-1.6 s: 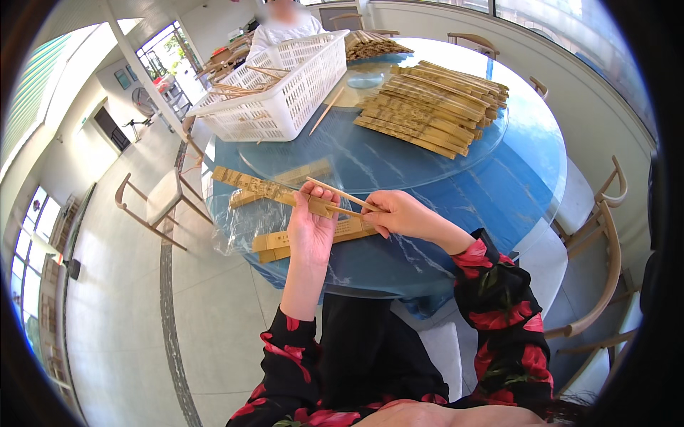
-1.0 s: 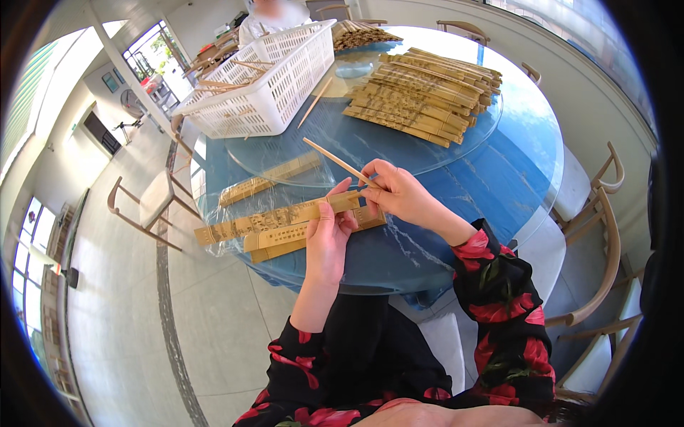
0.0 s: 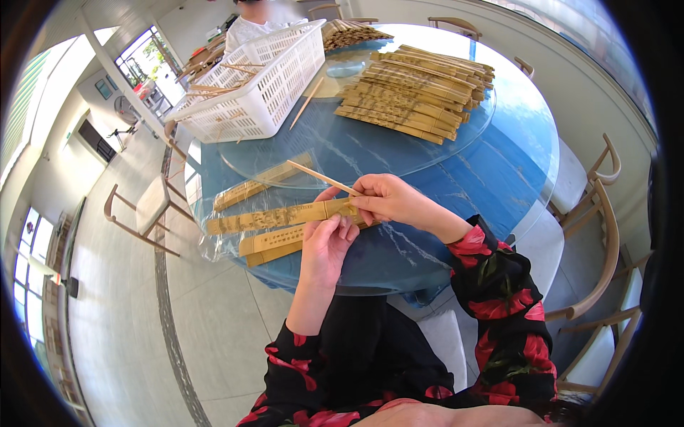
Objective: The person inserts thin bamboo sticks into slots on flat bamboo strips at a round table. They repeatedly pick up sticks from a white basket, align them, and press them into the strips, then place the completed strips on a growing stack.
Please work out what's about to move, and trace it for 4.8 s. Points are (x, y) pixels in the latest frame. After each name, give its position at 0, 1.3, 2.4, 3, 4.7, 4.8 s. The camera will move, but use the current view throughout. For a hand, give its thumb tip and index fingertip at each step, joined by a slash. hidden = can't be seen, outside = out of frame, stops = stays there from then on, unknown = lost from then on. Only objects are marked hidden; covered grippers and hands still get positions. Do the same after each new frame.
printed tan paper chopstick sleeve: (284, 216) (248, 227) (246, 223) (276, 212) (279, 202) (279, 199)
thin bamboo chopstick: (355, 192) (371, 188) (333, 197) (338, 208) hidden hidden
left hand: (335, 216)/(336, 188) (268, 218)/(275, 202) (275, 214)/(282, 202) (226, 213)/(238, 194) (277, 201)/(284, 196) (280, 200)/(289, 196)
right hand: (350, 199)/(351, 206) (377, 187)/(371, 185) (365, 184)/(358, 181) (353, 208)/(351, 204) (345, 219)/(350, 223) (345, 221)/(350, 223)

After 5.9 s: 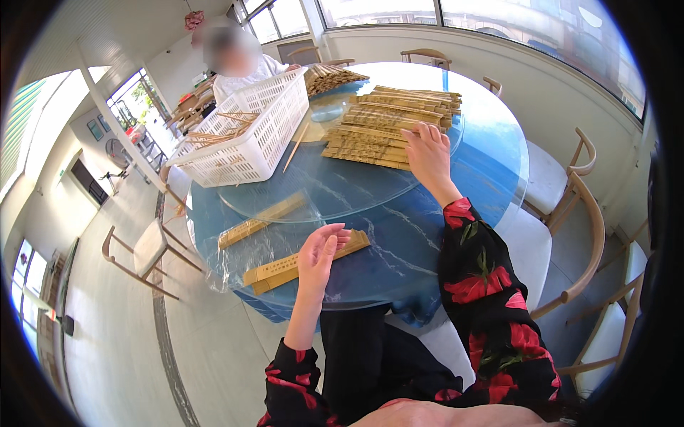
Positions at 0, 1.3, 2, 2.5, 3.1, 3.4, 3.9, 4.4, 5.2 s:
printed tan paper chopstick sleeve: (294, 262) (294, 262) (294, 262) (294, 262) (294, 262) (294, 262) (328, 247) (329, 243) (302, 233)
thin bamboo chopstick: hidden hidden (276, 158) (349, 220) (361, 219) (358, 226) (355, 215) (363, 218) (366, 199)
thin bamboo chopstick: hidden hidden (275, 154) (338, 217) (349, 221) (341, 230) stops
left hand: (335, 237)/(342, 226) (233, 138)/(231, 140) (228, 189)/(229, 196) (280, 236)/(280, 225) (325, 257)/(322, 243) (328, 259)/(325, 245) (318, 251)/(319, 246) (314, 246)/(313, 243) (292, 236)/(288, 229)
right hand: (412, 149)/(409, 133) (394, 180)/(385, 170) (371, 182)/(364, 160) (358, 218)/(351, 215) (359, 225)/(355, 224) (355, 233)/(353, 231) (357, 221)/(356, 222) (357, 230)/(357, 225) (362, 207)/(360, 211)

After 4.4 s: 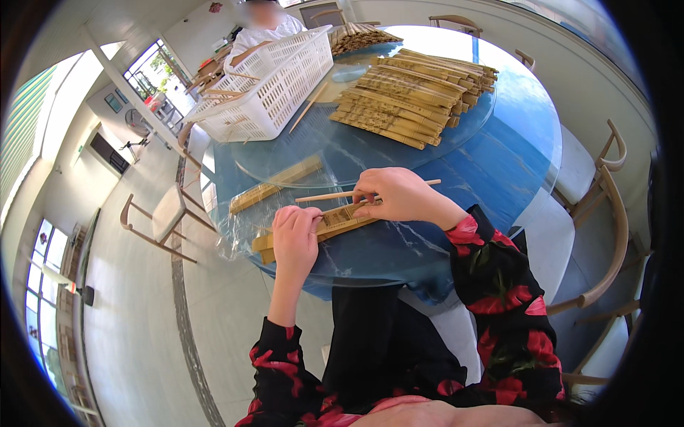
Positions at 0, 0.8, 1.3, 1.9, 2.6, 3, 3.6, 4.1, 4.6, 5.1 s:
printed tan paper chopstick sleeve: (326, 219) (298, 206) (291, 220) (318, 207) (312, 206) (304, 209) (292, 217) (299, 215) stops
thin bamboo chopstick: (368, 191) (372, 172) (363, 201) (351, 195) (363, 197) (366, 195) (388, 171) (369, 194) (371, 198) (370, 200)
left hand: (317, 219)/(315, 215) (293, 208)/(290, 200) (339, 216)/(335, 211) (344, 226)/(344, 227) (351, 219)/(350, 201) (351, 219)/(349, 201) (348, 212)/(342, 199) (354, 220)/(351, 202) (361, 224)/(354, 203) (361, 225)/(356, 202)
right hand: (361, 204)/(361, 198) (366, 180)/(365, 184) (366, 214)/(364, 215) (360, 207)/(362, 205) (362, 210)/(369, 210) (362, 200)/(366, 205) (387, 178)/(387, 182) (371, 208)/(370, 205) (371, 213)/(373, 210) (369, 215)/(369, 211)

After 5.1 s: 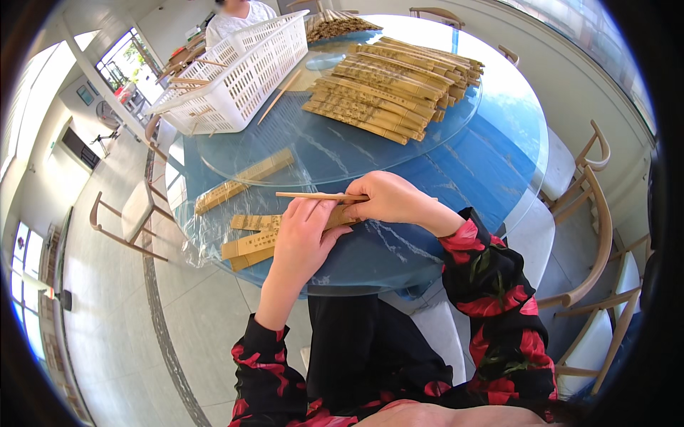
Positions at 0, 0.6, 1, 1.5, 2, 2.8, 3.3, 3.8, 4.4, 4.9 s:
printed tan paper chopstick sleeve: (278, 222) (273, 229) (273, 231) (270, 234) (264, 235) (270, 229) (260, 217) (245, 225) (251, 229) (244, 217)
thin bamboo chopstick: (348, 197) (349, 196) (349, 199) (347, 197) (369, 174) (393, 190) (366, 199) (325, 206) (329, 205) hidden
left hand: (340, 225)/(334, 201) (336, 223)/(329, 210) (335, 222)/(331, 208) (334, 221)/(330, 210) (323, 213)/(319, 203) (324, 213)/(320, 200) (320, 208)/(320, 207) (292, 201)/(293, 202) (298, 204)/(299, 204) (302, 205)/(304, 207)
right hand: (348, 215)/(348, 209) (347, 208)/(347, 207) (344, 209)/(346, 208) (344, 208)/(346, 206) (375, 170)/(365, 176) (379, 195)/(374, 200) (347, 206)/(343, 195) (365, 192)/(367, 191) (365, 190)/(351, 184) (335, 217)/(330, 211)

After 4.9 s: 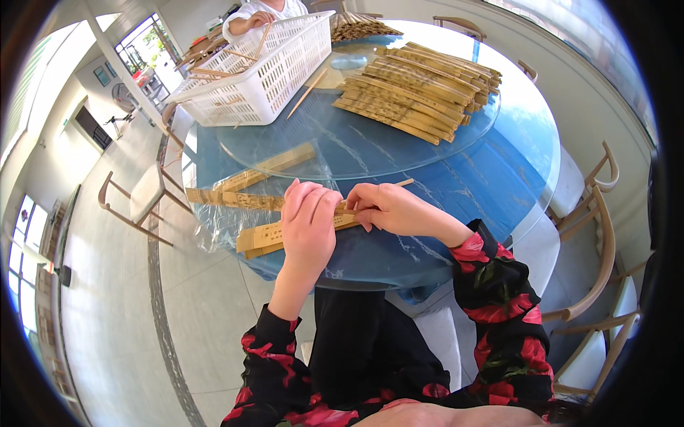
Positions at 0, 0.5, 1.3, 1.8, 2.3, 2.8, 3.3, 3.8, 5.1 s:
printed tan paper chopstick sleeve: (267, 203) (254, 181) (262, 186) (251, 200) (257, 197) (271, 187) (286, 181) (278, 181) (281, 178)
thin bamboo chopstick: (358, 201) (358, 201) (339, 205) (334, 205) (368, 187) (356, 264) (345, 257) hidden hidden
left hand: (327, 197)/(330, 199) (232, 187)/(255, 158) (247, 188)/(261, 173) (239, 204)/(252, 189) (247, 199)/(260, 183) (257, 193)/(272, 178) (271, 187)/(288, 172) stops
right hand: (358, 211)/(354, 205) (337, 217)/(335, 213) (341, 214)/(342, 204) (378, 196)/(378, 197) (421, 223)/(413, 209) (396, 305)/(380, 284) (376, 301)/(372, 282) (319, 237)/(316, 219) (311, 238)/(326, 228)

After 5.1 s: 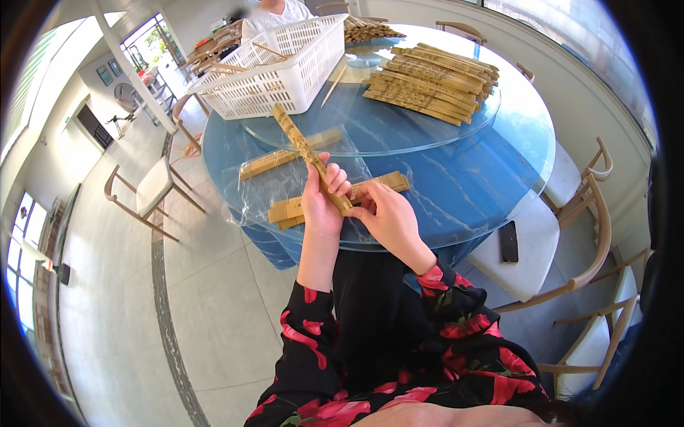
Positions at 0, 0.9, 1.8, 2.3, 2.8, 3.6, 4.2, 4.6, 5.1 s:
printed tan paper chopstick sleeve: (313, 158) (325, 164) (329, 173) (438, 74) (441, 64) stops
left hand: (306, 162)/(324, 154) (309, 172)/(325, 171) (353, 197)/(365, 187) (368, 203)/(379, 198) (376, 210)/(385, 207) (260, 93)/(259, 90) (260, 96)/(257, 94) (275, 90)/(273, 88) (275, 96)/(273, 94)
right hand: (347, 210)/(360, 202) (349, 223)/(362, 217) (398, 186)/(390, 191) (479, 82)/(473, 82) (416, 95)/(417, 85) (380, 145)/(373, 136) (373, 158)/(365, 152) stops

